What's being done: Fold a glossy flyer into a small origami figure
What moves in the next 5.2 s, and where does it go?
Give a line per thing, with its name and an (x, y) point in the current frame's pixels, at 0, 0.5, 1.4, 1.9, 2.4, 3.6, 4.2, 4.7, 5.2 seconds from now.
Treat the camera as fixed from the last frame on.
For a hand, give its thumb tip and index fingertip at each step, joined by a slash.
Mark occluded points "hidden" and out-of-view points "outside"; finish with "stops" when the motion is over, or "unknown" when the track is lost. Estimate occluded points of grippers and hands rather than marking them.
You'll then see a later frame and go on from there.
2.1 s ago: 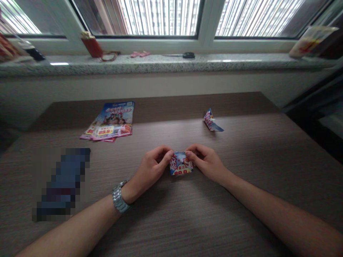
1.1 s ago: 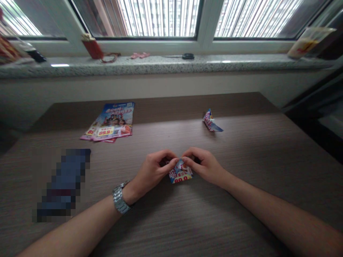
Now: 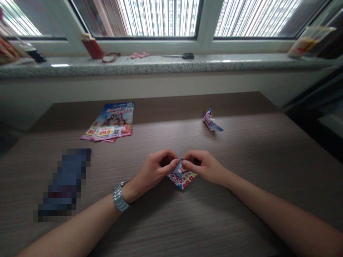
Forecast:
colorful folded glossy flyer: (182, 175) (182, 172) (182, 166) (183, 167) (185, 170) (183, 168) (184, 168) (185, 169) (185, 171)
left hand: (180, 162)/(178, 165) (179, 161)/(176, 165) (175, 155)/(173, 158) (176, 156)/(174, 158) (179, 161)/(178, 163) (178, 159)/(177, 162) (177, 158)/(177, 161) (178, 162)/(177, 165) (180, 162)/(180, 164)
right hand: (182, 165)/(183, 169) (182, 160)/(184, 166) (185, 157)/(184, 162) (186, 157)/(186, 162) (186, 160)/(186, 165) (189, 154)/(192, 160) (188, 156)/(187, 159) (187, 158)/(187, 164) (184, 160)/(185, 164)

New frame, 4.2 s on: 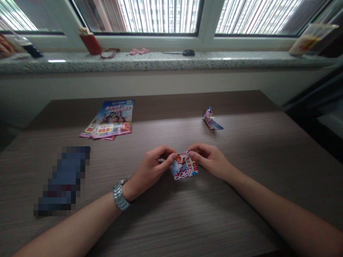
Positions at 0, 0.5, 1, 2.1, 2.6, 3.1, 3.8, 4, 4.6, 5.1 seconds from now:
right hand: (188, 154)/(187, 157) (187, 156)/(187, 162) (184, 157)/(185, 162) (183, 162)/(185, 163) (184, 161)/(186, 165) (184, 160)/(183, 161) (181, 169)/(183, 169) (181, 165)/(180, 153) (182, 165)/(181, 166) (183, 162)/(182, 161)

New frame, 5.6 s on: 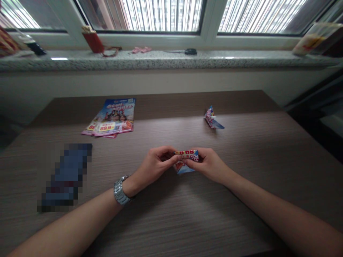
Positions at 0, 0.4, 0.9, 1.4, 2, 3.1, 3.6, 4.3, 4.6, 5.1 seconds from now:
colorful folded glossy flyer: (186, 161) (184, 158) (185, 158) (182, 155) (181, 157) (177, 151) (182, 144) (185, 151) (184, 154) (182, 153)
left hand: (182, 158)/(180, 159) (180, 155)/(178, 156) (182, 160)/(181, 161) (179, 155)/(178, 156) (180, 159)/(179, 157) (178, 154)/(177, 156) (174, 146)/(176, 152) (176, 151)/(179, 156) (182, 158)/(181, 156) (179, 156)/(180, 156)
right hand: (183, 161)/(182, 161) (183, 160)/(182, 159) (185, 161)/(183, 161) (185, 158)/(182, 158) (185, 160)/(182, 161) (188, 152)/(186, 160) (193, 144)/(190, 151) (187, 154)/(184, 154) (186, 156)/(184, 158) (185, 156)/(183, 158)

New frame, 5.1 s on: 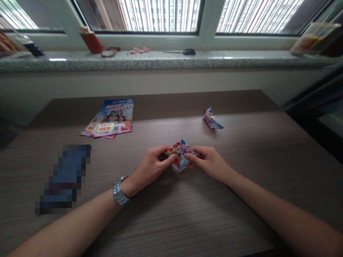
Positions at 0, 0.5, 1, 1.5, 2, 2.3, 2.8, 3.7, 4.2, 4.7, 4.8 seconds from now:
colorful folded glossy flyer: (181, 153) (180, 153) (179, 151) (181, 149) (182, 149) (182, 146) (183, 150) stops
left hand: (179, 156)/(179, 157) (178, 156)/(179, 156) (178, 154)/(178, 154) (172, 148)/(173, 148) (174, 149)/(173, 148) (173, 150)/(174, 148) (174, 156)/(180, 152) (177, 160)/(179, 158) (176, 156)/(176, 153) (176, 155)/(177, 152) (176, 156)/(179, 151)
right hand: (185, 156)/(182, 158) (186, 154)/(186, 160) (188, 151)/(186, 158) (190, 147)/(187, 153) (191, 148)/(188, 147) (191, 149)/(188, 147) (193, 156)/(184, 151) (189, 159)/(185, 159) (188, 152)/(186, 151) (186, 151)/(185, 148) (186, 151)/(184, 148)

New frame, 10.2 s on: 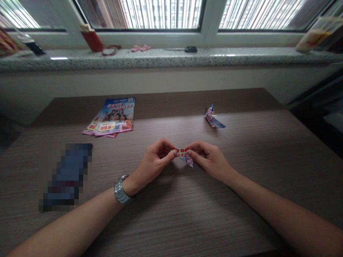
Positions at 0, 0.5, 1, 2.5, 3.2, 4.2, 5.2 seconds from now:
left hand: (179, 152)/(175, 152) (180, 155)/(180, 155) (182, 156)/(181, 156) (182, 157)/(182, 153) (180, 155)/(178, 152) (182, 158)/(182, 158) (181, 157)/(179, 159)
right hand: (187, 153)/(185, 152) (186, 156)/(184, 154) (185, 155)/(184, 158) (186, 153)/(185, 157) (185, 153)/(184, 154) (186, 157)/(188, 164) (185, 157)/(184, 159)

